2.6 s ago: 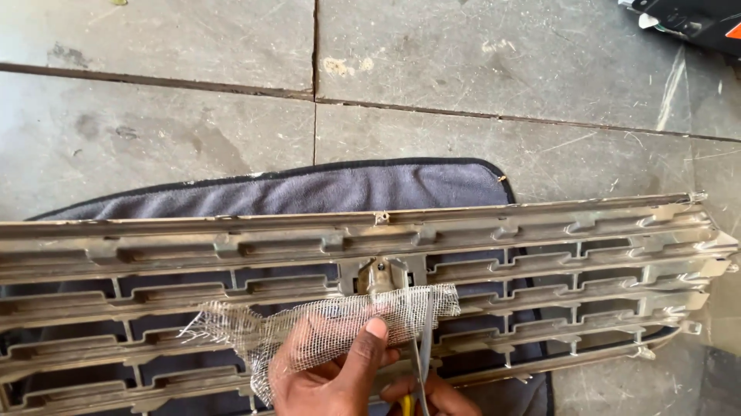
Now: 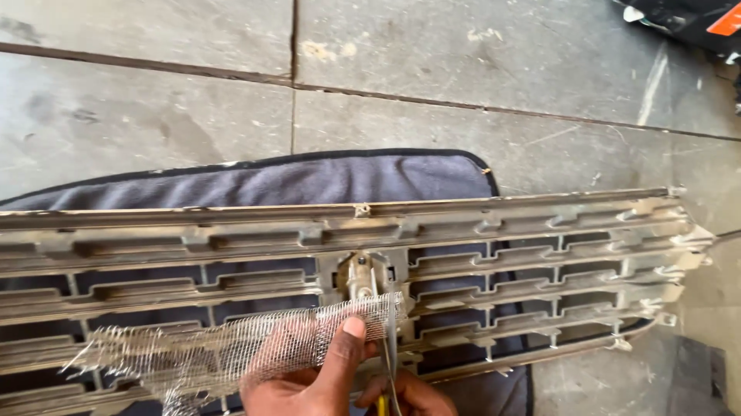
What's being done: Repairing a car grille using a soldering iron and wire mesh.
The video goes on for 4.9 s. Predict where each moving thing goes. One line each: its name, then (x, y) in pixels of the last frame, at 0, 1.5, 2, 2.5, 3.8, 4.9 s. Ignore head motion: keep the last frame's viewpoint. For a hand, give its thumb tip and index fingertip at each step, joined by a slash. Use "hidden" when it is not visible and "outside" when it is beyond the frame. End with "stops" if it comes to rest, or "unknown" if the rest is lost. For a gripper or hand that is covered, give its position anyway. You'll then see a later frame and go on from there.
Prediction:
wire mesh strip: (243, 347) (257, 279) (249, 217) (284, 231) (328, 236) (429, 155)
yellow-handled scissors: hidden hidden hidden (379, 389) (372, 391) (549, 333)
left hand: (348, 320)/(345, 325) (333, 326)/(307, 298) (276, 301)/(254, 268) (302, 336)/(288, 285) (317, 356)/(306, 292) (292, 338)/(284, 283)

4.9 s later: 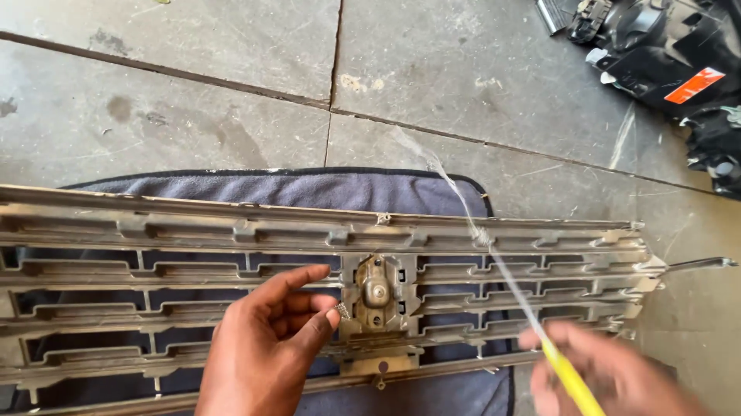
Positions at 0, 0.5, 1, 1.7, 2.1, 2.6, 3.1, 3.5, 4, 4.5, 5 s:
wire mesh strip: (446, 179) (437, 194) stops
small wire mesh patch: (342, 311) (337, 298) (353, 319) (384, 338) (384, 334) (387, 329) (387, 326) (390, 328) (392, 326) (394, 329) (383, 349)
left hand: (334, 319)/(325, 274) (327, 311)/(321, 273) (341, 333)/(346, 310) (370, 353)/(376, 331) (374, 352)/(381, 334) (374, 348)/(383, 329) (370, 346)/(375, 308) (370, 344)/(371, 308) (378, 349)/(387, 323) (369, 353)/(385, 326) (371, 370)/(382, 343)

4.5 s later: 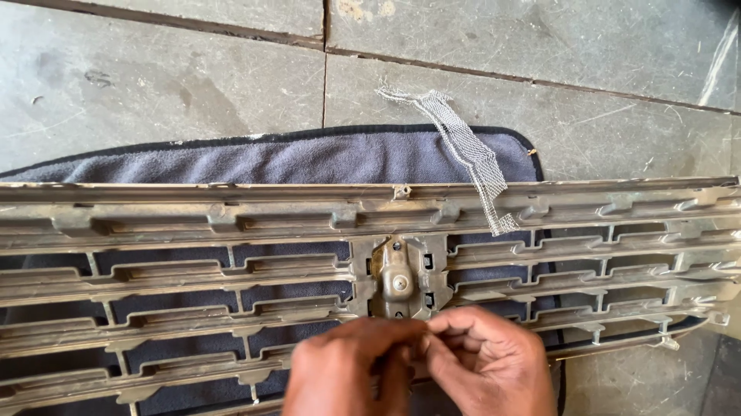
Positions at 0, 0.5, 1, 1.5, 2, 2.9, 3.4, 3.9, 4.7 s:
small wire mesh patch: (424, 332) (409, 362) (384, 353) (364, 359) (366, 354) (371, 356) (359, 331) stops
left hand: (392, 353)/(411, 321) (396, 379)/(409, 346) (362, 369)/(357, 327) outside/(343, 369) (335, 414)/(354, 363) (347, 373)/(348, 368) (305, 338)/(303, 319) outside outside
right hand: (432, 342)/(428, 326) (421, 372)/(427, 324) (404, 370)/(401, 354) (392, 376)/(379, 353) (389, 375)/(377, 349) (420, 374)/(408, 345) outside outside (664, 314)/(651, 300)

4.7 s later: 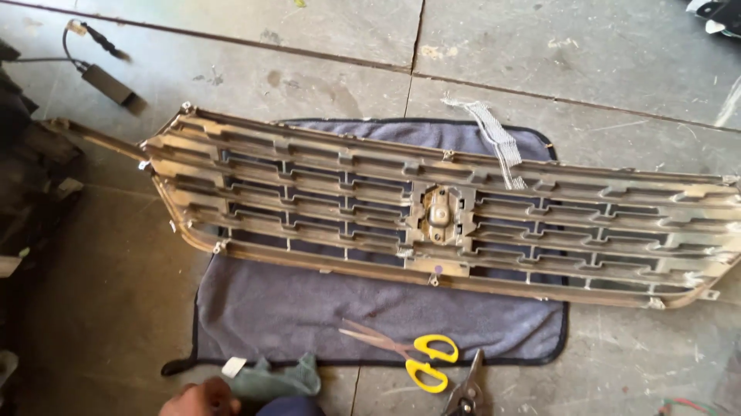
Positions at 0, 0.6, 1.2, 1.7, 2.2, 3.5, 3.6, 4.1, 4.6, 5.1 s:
green cloth: (276, 379) (286, 339) (297, 298) (289, 301) (285, 299) (263, 287) stops
yellow soldering iron: hidden hidden (583, 334) (464, 278) (462, 289) (468, 299) (469, 299) stops

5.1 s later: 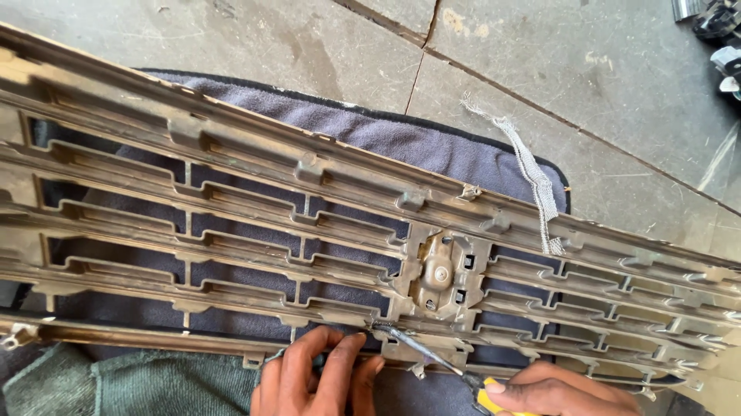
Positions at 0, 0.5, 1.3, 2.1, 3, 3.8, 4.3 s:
yellow soldering iron: (485, 391) (478, 384) (473, 379) (474, 382) (493, 373) (488, 378) (480, 371)
left hand: (379, 365)/(355, 333) (372, 362)/(356, 289) (366, 358)/(359, 289) (370, 364)/(359, 293) (365, 362)/(356, 294) (364, 361)/(357, 293) (365, 368)/(355, 294)
right hand: outside/(498, 397) (491, 415)/(485, 393) (483, 409)/(486, 398) (480, 400)/(486, 393) (512, 393)/(512, 377) (501, 389)/(503, 380) (499, 396)/(499, 374)

